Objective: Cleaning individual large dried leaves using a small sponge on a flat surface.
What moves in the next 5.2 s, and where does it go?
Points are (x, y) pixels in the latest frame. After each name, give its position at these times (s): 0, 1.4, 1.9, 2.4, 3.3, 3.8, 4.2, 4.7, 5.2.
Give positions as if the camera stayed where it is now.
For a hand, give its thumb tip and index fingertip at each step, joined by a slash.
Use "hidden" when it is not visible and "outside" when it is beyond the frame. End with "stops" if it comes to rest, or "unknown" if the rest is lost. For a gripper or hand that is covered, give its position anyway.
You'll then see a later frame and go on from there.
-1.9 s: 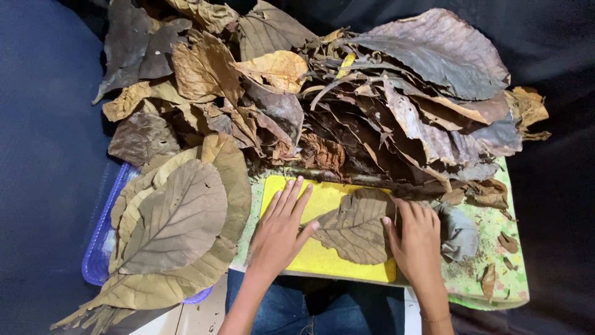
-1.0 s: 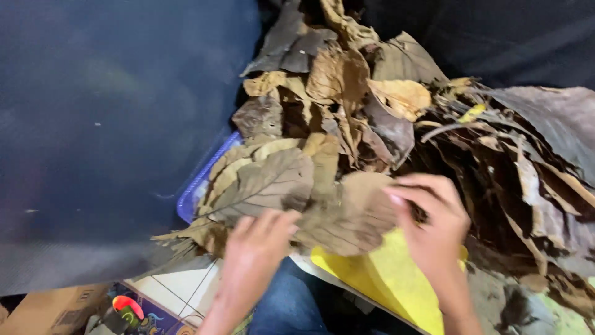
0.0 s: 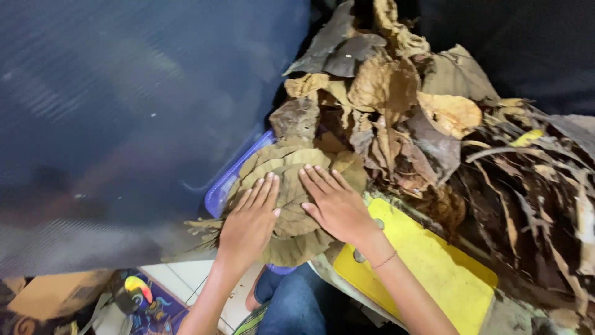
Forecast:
small tan dried leaf: (294, 194) (313, 217) stops
large two-toned dried leaf: (576, 132) outside outside outside outside outside outside outside outside
grey cloth sponge: outside outside outside outside outside outside (421, 314) (439, 312) outside
left hand: (278, 210)/(278, 177) (559, 161)/(567, 144) (566, 165)/(571, 161) (455, 218)/(467, 220) (396, 280)/(404, 263) (412, 282)/(423, 249) (403, 282)/(424, 250) (400, 280)/(424, 249) (405, 283)/(423, 265)
right hand: (302, 206)/(302, 172) outside outside outside outside outside (425, 320)/(437, 299) (437, 312)/(445, 295) (487, 333)/(495, 316)

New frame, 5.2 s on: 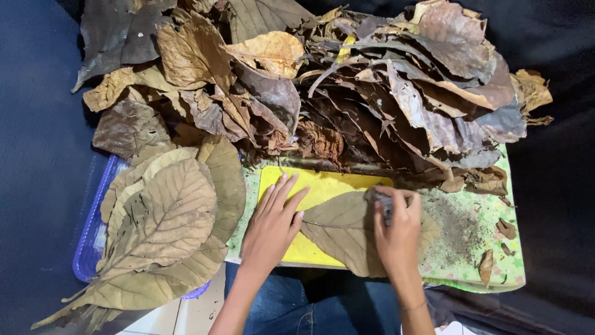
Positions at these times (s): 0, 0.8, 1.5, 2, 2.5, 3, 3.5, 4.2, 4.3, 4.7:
large two-toned dried leaf: (368, 232) (369, 218) (373, 229) (362, 232) (364, 231) (363, 231) (364, 228) (365, 229) (361, 230) (364, 227)
grey cloth sponge: (387, 206) (325, 207) (312, 226) (362, 211) (356, 217) (424, 209) (376, 206) (398, 204) (400, 206) (311, 231)
left hand: (301, 212)/(308, 187) (291, 217)/(308, 196) (297, 228)/(308, 206) (293, 223)/(309, 196) (295, 222)/(310, 195) (294, 223)/(309, 196) (296, 216)/(312, 188) (305, 218)/(312, 187) (297, 218)/(308, 189) (285, 223)/(296, 182)
right hand: (379, 207)/(377, 189) (323, 214)/(318, 198) (311, 230)/(307, 209) (355, 212)/(354, 196) (347, 219)/(347, 199) (412, 204)/(422, 192) (369, 209)/(370, 192) (390, 207)/(395, 190) (388, 205)/(394, 191) (308, 237)/(303, 216)

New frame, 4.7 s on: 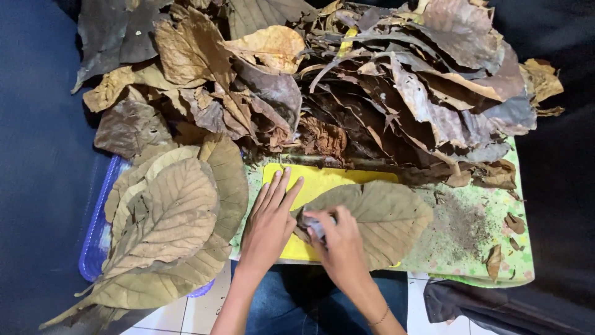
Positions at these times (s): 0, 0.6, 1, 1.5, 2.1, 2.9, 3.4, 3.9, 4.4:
grey cloth sponge: (314, 226) (370, 219) (327, 229) (419, 233) (313, 239) (424, 253) (344, 240) (416, 221) (349, 210)
right hand: (312, 232)/(307, 212) (359, 217)/(363, 201) (322, 235)/(322, 217) (411, 231)/(418, 216) (308, 248)/(308, 225) (412, 247)/(422, 236) (337, 243)/(338, 225) (406, 218)/(411, 205) (341, 215)/(340, 200)

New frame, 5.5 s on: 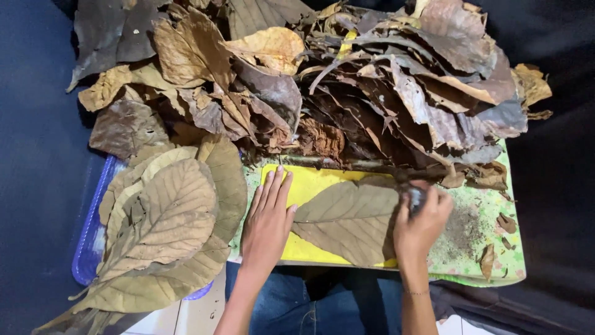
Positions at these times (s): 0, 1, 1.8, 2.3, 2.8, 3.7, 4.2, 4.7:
grey cloth sponge: (415, 199) (383, 203) (390, 216) (367, 229) (405, 218) (377, 210) (390, 195) (328, 215)
right hand: (408, 193)/(416, 185) (374, 200)/(379, 188) (382, 213)/(387, 200) (357, 226)/(362, 213) (395, 209)/(400, 199) (367, 208)/(367, 196) (379, 196)/(383, 183) (321, 216)/(320, 198)

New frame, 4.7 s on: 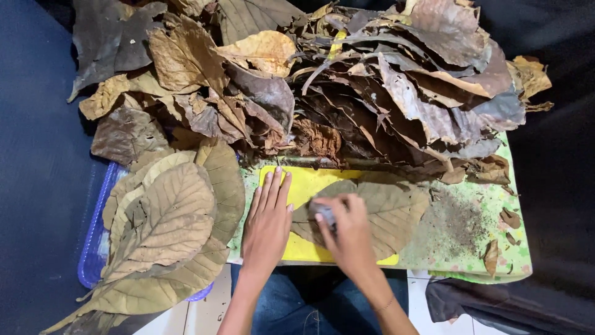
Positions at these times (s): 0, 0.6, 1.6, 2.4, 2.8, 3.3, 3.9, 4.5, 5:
large two-toned dried leaf: (363, 221) (356, 225) (362, 223) (360, 228) (366, 219) (357, 221) (355, 219) (351, 219) (356, 219)
grey cloth sponge: (324, 215) (387, 198) (456, 207) (471, 223) (471, 223) (471, 223) (471, 223) (471, 223) (463, 208)
left hand: (290, 209)/(286, 174) (290, 211)/(286, 178) (291, 211)/(286, 178) (307, 228)/(303, 211) (293, 212)/(298, 202) (289, 235)/(294, 230) (305, 219)/(299, 182) (299, 215)/(291, 179) (290, 211)/(291, 179)
right hand: (319, 217)/(317, 199) (379, 193)/(382, 185) (447, 206)/(452, 190) (394, 203)/(400, 181) (438, 219)/(439, 210) (411, 258)/(399, 245) (360, 244)/(368, 207) (365, 224)/(380, 187) (459, 216)/(464, 190)

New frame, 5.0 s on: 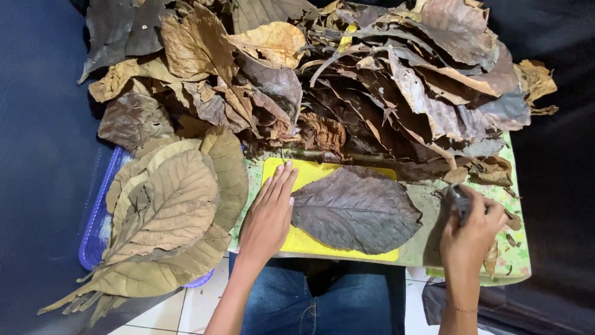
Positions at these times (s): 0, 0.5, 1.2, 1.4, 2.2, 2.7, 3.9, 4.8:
grey cloth sponge: (460, 205) (305, 207) (360, 227) (387, 232) hidden hidden hidden hidden
right hand: (457, 213)/(462, 187) (301, 222)/(297, 191) (352, 236)/(354, 213) (383, 240)/(386, 217) (334, 227)/(318, 195) (389, 215)/(385, 186) (341, 215)/(329, 188) (350, 197)/(329, 175)

